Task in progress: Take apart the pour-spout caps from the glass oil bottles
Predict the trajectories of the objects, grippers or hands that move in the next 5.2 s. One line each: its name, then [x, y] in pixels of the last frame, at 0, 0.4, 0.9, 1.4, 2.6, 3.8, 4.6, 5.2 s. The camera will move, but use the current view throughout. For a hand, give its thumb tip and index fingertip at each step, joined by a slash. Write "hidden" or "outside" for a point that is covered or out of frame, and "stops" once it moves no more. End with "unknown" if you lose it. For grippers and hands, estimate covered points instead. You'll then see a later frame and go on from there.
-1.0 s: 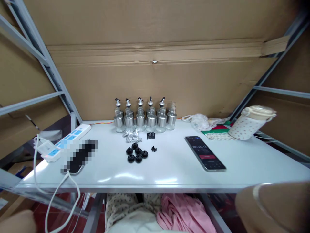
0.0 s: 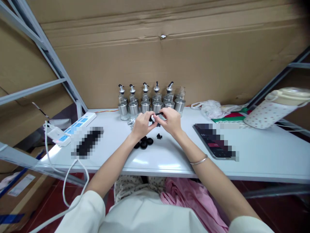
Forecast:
silver metal pour spout: [153, 118] [151, 124] [149, 117] [148, 118] [151, 121] [147, 117] [147, 118] [150, 115]
black spout lever: [158, 115] [161, 117] [164, 119] [162, 125] hidden [161, 123] hidden hidden
tiny black spout plug: hidden hidden hidden hidden [154, 118] [159, 134] stops
left hand: [156, 121]/[154, 115] [154, 125]/[151, 126] [151, 120]/[149, 120] [151, 121]/[148, 122] [155, 124]/[152, 123] [146, 118]/[149, 117] [149, 120]/[151, 118] [149, 116]/[151, 115]
right hand: [152, 116]/[158, 117] [152, 116]/[155, 122] [162, 117]/[164, 119] [161, 122]/[162, 122] [154, 116]/[158, 121] [159, 133]/[159, 135] [154, 129]/[159, 132] [153, 115]/[152, 119]

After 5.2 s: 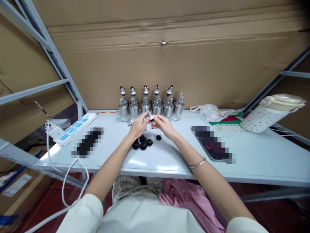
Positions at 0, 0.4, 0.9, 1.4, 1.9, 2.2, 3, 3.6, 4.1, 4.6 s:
silver metal pour spout: [150, 116] [152, 119] [150, 117] [146, 119] [142, 120] [142, 119] [130, 110] [132, 121] hidden hidden
round black stopper: [151, 121] [156, 119] [153, 117] [149, 119] [148, 120] [147, 121] [157, 119] [150, 130] [147, 136] [147, 136]
left hand: [149, 118]/[151, 116] [151, 120]/[152, 117] [147, 115]/[145, 121] [144, 114]/[139, 122] [144, 113]/[138, 122] [143, 112]/[138, 122] [128, 108]/[130, 115] [131, 121]/[131, 123] [130, 118]/[132, 119] [132, 118]/[135, 118]
right hand: [153, 116]/[152, 120] [155, 113]/[157, 122] [153, 113]/[154, 123] [149, 121]/[150, 123] [149, 123]/[148, 123] [149, 123]/[148, 124] [158, 119]/[159, 122] [154, 131]/[150, 129] [151, 132]/[147, 133] [155, 120]/[152, 120]

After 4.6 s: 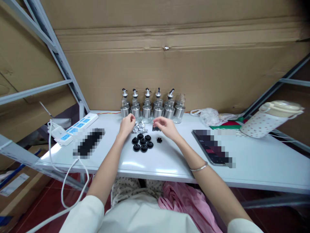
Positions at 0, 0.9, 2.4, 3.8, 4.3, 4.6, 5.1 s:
glass oil bottle with steel sleeve: [169, 112] [169, 92] [164, 130] [165, 125] [164, 125] [166, 125] [161, 118]
silver pour spout with black stopper: [170, 95] [172, 75] [176, 106] [174, 97] [177, 96] [179, 99] [189, 101]
black spout lever: [172, 91] [174, 69] [182, 94] hidden [192, 91] [187, 87] [195, 87]
left hand: [133, 120]/[136, 120] [131, 114]/[133, 111] [160, 150]/[166, 142] [163, 143]/[173, 138] [160, 140]/[170, 137] [169, 143]/[166, 136] [163, 129]/[156, 120]
right hand: [156, 122]/[153, 122] [174, 71]/[173, 72] [168, 99]/[178, 102] [178, 77]/[175, 89] [191, 77]/[177, 82] [176, 83]/[176, 93] [174, 87]/[174, 89]

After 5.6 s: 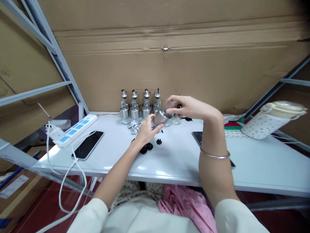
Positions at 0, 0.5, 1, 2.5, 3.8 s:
glass oil bottle with steel sleeve: [162, 117] [167, 115] [167, 113] stops
silver pour spout with black stopper: [180, 108] [177, 107] hidden [166, 127] [163, 121]
left hand: [162, 124]/[156, 117] [151, 118]/[149, 114] [150, 119]/[148, 114] [147, 122]/[150, 121] [154, 127]/[154, 124]
right hand: [165, 111]/[165, 108] [168, 110]/[170, 105] [169, 107]/[170, 101] [162, 129]/[162, 127] [160, 115]/[164, 124]

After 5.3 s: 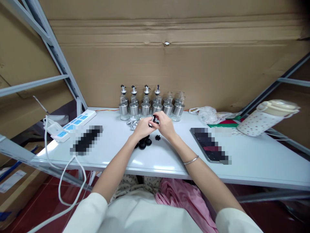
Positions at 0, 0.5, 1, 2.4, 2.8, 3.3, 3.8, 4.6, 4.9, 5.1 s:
silver pour spout with black stopper: [152, 122] [153, 123] [151, 121] [150, 120] [148, 119] [147, 118] [148, 118] [152, 123] stops
black spout lever: [155, 118] [155, 118] [165, 119] [163, 127] [160, 125] hidden hidden hidden hidden hidden
right hand: [151, 120]/[152, 116] [155, 117]/[153, 117] [162, 118]/[164, 119] [159, 125]/[160, 125] [157, 125]/[156, 125] [160, 128]/[149, 125] [161, 128]/[152, 127] [153, 116]/[155, 122] [154, 116]/[158, 123] [153, 116]/[158, 124]

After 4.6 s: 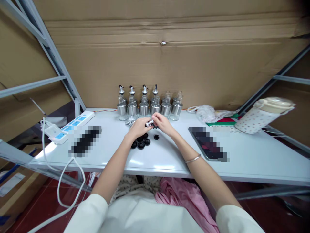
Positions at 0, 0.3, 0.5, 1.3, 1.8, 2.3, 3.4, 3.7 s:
silver pour spout with black stopper: [150, 122] [150, 123] [149, 122] [149, 118] [149, 122] [144, 118] [142, 115] [142, 115]
tiny black spout plug: [153, 119] hidden hidden hidden [153, 121] [156, 116] [156, 133] [156, 134]
left hand: [152, 126]/[151, 126] [152, 126]/[151, 126] [149, 124]/[152, 123] [144, 121]/[151, 122] [149, 124]/[149, 123] [148, 117]/[146, 123] [145, 114]/[143, 118] [146, 114]/[145, 119]
right hand: [151, 116]/[153, 121] [152, 116]/[156, 123] [151, 116]/[156, 123] [149, 117]/[150, 124] [150, 117]/[153, 126] [154, 114]/[157, 121] [153, 132]/[156, 134] [152, 131]/[157, 134]

